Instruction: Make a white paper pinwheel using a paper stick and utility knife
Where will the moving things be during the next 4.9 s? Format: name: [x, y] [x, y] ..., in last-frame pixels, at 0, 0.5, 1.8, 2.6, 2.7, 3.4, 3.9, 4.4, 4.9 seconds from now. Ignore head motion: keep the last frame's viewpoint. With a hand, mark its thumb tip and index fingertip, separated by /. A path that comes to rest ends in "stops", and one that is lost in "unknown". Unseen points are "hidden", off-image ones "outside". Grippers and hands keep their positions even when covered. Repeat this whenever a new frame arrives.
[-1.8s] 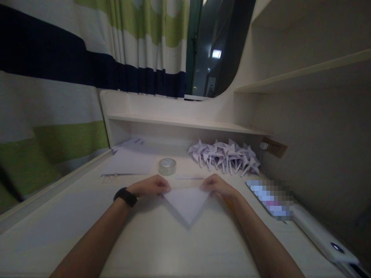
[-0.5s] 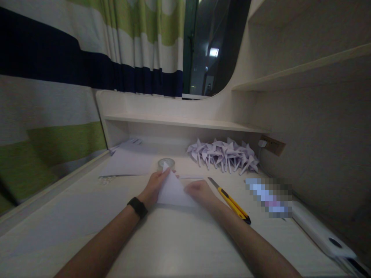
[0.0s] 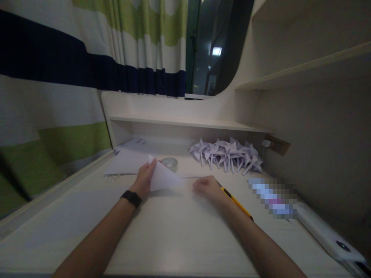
white square paper sheet: [162, 178] [178, 172] [185, 175] [188, 177] [187, 177] [188, 178] [188, 166] [179, 173] [182, 173]
left hand: [159, 160]/[161, 164] [171, 165]/[176, 169] [182, 179]/[181, 180] [172, 169]/[171, 171] [172, 169]/[172, 169] [174, 173]/[175, 170] [173, 170]/[169, 166] [172, 170]/[175, 169] [176, 172]/[177, 177]
right hand: [193, 185]/[194, 189] [191, 180]/[190, 180] [185, 189]/[191, 168] [198, 176]/[198, 174] [197, 176]/[197, 175] [202, 180]/[198, 179] [201, 174]/[201, 167] [195, 186]/[189, 179] [189, 190]/[191, 170]

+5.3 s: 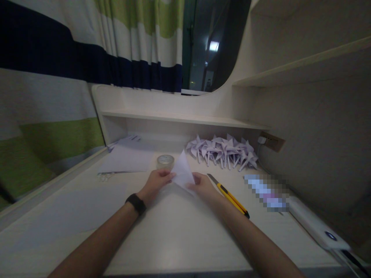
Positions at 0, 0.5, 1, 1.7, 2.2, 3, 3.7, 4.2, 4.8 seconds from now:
white square paper sheet: [183, 173] [183, 174] [193, 181] [194, 181] [195, 181] [197, 186] [195, 190] [197, 190] [199, 193]
left hand: [177, 174]/[176, 177] [174, 170]/[173, 166] [182, 178]/[182, 170] [183, 177]/[183, 173] [184, 178]/[184, 173] [186, 178]/[188, 177] [186, 181]/[191, 175] [186, 183]/[193, 176] [187, 187]/[195, 179]
right hand: [185, 185]/[185, 177] [183, 194]/[182, 184] [190, 177]/[190, 173] [190, 175]/[195, 168] [191, 176]/[196, 167] [199, 168]/[199, 169] [199, 167]/[200, 169] [202, 164]/[205, 165] [207, 162]/[206, 163]

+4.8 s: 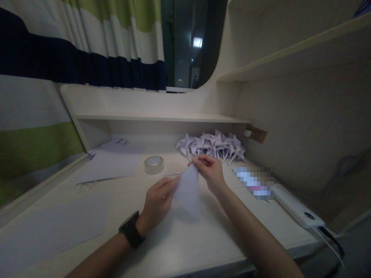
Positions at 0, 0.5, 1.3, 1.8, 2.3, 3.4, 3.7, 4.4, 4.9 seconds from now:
white square paper sheet: [188, 192] [189, 194] [172, 172] [175, 176] [176, 180] [173, 173] [169, 185] [163, 194] [158, 191]
left hand: [176, 187]/[183, 179] [182, 181]/[183, 175] [177, 155]/[179, 156] [178, 158]/[178, 159] [178, 157]/[178, 159] [172, 152]/[169, 155] [167, 164]/[165, 166] [166, 170]/[160, 177] [162, 168]/[156, 174]
right hand: [193, 160]/[194, 161] [192, 161]/[195, 162] [176, 151]/[180, 151] [177, 152]/[181, 153] [176, 154]/[182, 155] [173, 157]/[177, 163] [172, 173]/[176, 180] [168, 185]/[174, 191] [168, 192]/[174, 196]

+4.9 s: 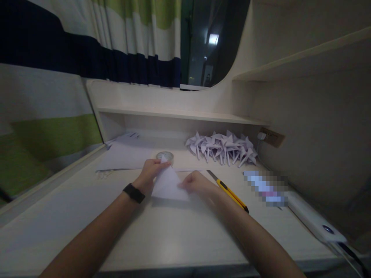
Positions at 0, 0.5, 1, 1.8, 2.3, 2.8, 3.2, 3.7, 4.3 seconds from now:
white square paper sheet: [168, 185] [165, 183] [164, 180] [159, 169] [171, 180] [170, 179] [158, 171] [173, 182] [181, 212]
left hand: [173, 164]/[167, 169] [169, 162]/[164, 167] [167, 161]/[162, 166] [159, 154]/[154, 158] [171, 160]/[168, 166] [174, 165]/[170, 164] [160, 156]/[156, 156] [178, 167]/[174, 162] [181, 195]/[174, 200]
right hand: [178, 187]/[183, 192] [178, 191]/[184, 194] [178, 196]/[182, 198] [189, 174]/[191, 178] [178, 178]/[178, 179] [179, 179]/[179, 182] [183, 183]/[182, 184] [181, 179]/[182, 180] [187, 200]/[187, 200]

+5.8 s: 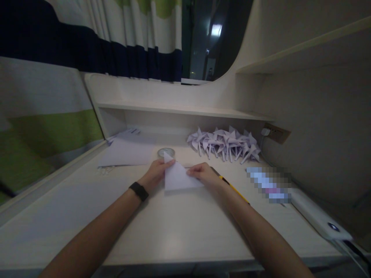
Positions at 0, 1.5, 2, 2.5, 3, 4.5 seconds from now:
white square paper sheet: [176, 177] [175, 163] [179, 161] [179, 166] [180, 164] [181, 176]
left hand: [176, 161]/[176, 165] [171, 155]/[178, 159] [174, 157]/[181, 160] [178, 162]/[183, 163] [176, 169]/[181, 161] unknown
right hand: [186, 174]/[187, 176] [184, 176]/[182, 164] [181, 174]/[183, 162] [180, 175]/[182, 163] [192, 162]/[186, 165] [202, 173]/[197, 169]

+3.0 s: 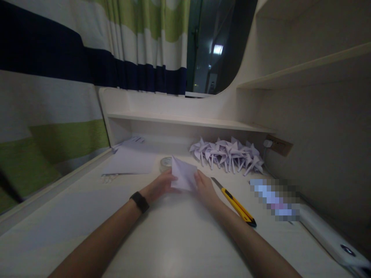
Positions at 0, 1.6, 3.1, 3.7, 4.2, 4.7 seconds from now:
white square paper sheet: [183, 175] [184, 187] [182, 226] [184, 220] [178, 208] [178, 203]
right hand: [195, 173]/[189, 176] [205, 184]/[200, 180] [188, 209]/[191, 211] [190, 203]/[188, 204] [200, 197]/[198, 198] [207, 179]/[205, 180]

